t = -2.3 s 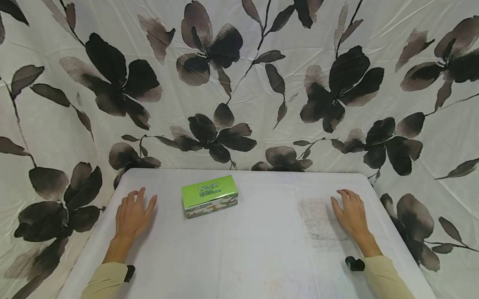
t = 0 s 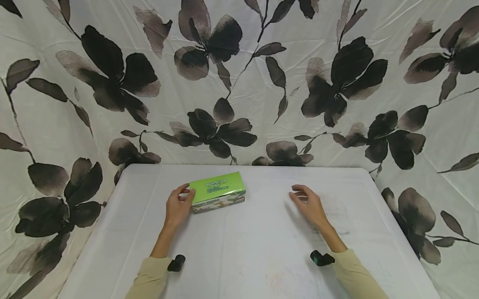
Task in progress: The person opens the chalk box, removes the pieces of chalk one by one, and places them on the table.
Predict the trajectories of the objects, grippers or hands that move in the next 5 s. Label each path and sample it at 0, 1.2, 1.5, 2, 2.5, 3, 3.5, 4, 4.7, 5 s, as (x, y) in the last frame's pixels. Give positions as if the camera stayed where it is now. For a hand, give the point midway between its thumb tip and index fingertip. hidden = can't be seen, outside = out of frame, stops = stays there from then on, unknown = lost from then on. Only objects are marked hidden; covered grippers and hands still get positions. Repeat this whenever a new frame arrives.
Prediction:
green chalk box: (218, 194) (241, 200) (244, 201) (249, 205) (249, 206) stops
left hand: (185, 186) (210, 189) (214, 190) (217, 193) (223, 199) (224, 201) stops
right hand: (283, 189) (261, 188) (261, 189) (265, 192) (263, 194) (246, 202) (245, 203) (244, 200) (267, 192) (268, 191)

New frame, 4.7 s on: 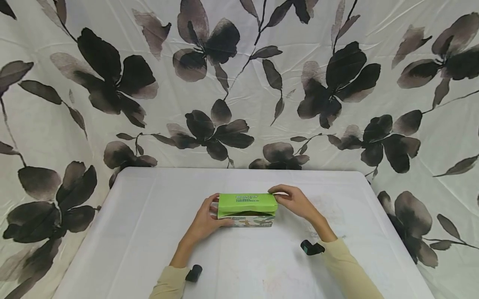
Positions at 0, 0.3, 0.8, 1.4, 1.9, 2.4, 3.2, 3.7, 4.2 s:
left hand: (220, 206) (220, 206) (221, 206) (220, 206) (220, 206) (218, 202) (222, 204) (214, 205) (207, 212)
right hand: (264, 193) (265, 192) (264, 185) (262, 187) (263, 187) (268, 188) (260, 201) (269, 201) (274, 210)

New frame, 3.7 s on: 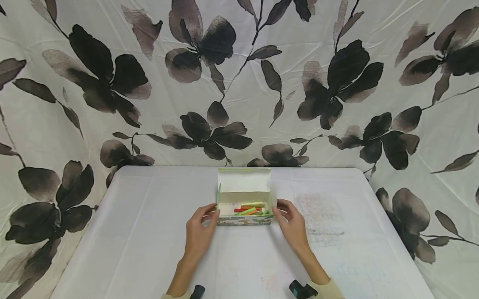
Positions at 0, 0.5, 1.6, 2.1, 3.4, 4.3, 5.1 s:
left hand: (212, 208) (204, 215) (208, 219) (218, 219) (223, 220) stops
right hand: (266, 203) (272, 213) (266, 218) (266, 218) (240, 209) (241, 218) (245, 212)

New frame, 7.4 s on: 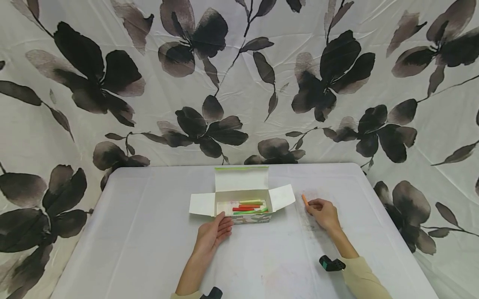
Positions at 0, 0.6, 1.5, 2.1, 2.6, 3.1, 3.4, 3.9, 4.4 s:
right hand: (300, 205) (301, 201) (270, 181) (247, 191) (237, 203) (237, 207) stops

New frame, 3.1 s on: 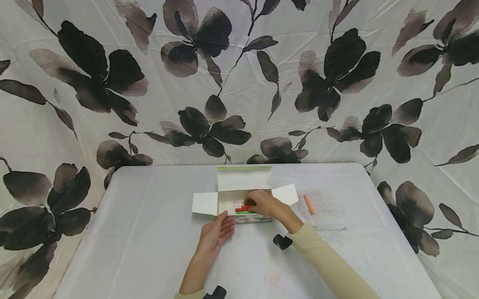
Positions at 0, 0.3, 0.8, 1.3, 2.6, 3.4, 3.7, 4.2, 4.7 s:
dark orange chalk: (250, 207) (250, 207) (249, 207) (251, 207) (282, 186) (309, 187) (313, 193) (317, 203) (317, 206)
right hand: (240, 206) (240, 207) (240, 207) (241, 206) (272, 180) (300, 181) (304, 187) (307, 196) (307, 200)

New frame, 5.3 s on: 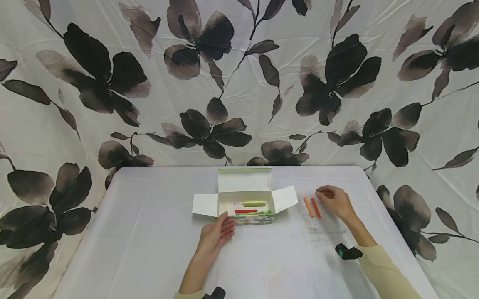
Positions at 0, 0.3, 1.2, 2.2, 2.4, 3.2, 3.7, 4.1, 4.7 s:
red chalk: (245, 211) (245, 211) (245, 211) (245, 211) (245, 211) (245, 213) (249, 208) (258, 195) (279, 183)
right hand: (308, 191) (304, 186) (269, 185) (240, 206) (240, 209) (240, 212) (244, 207) (254, 197) (274, 187)

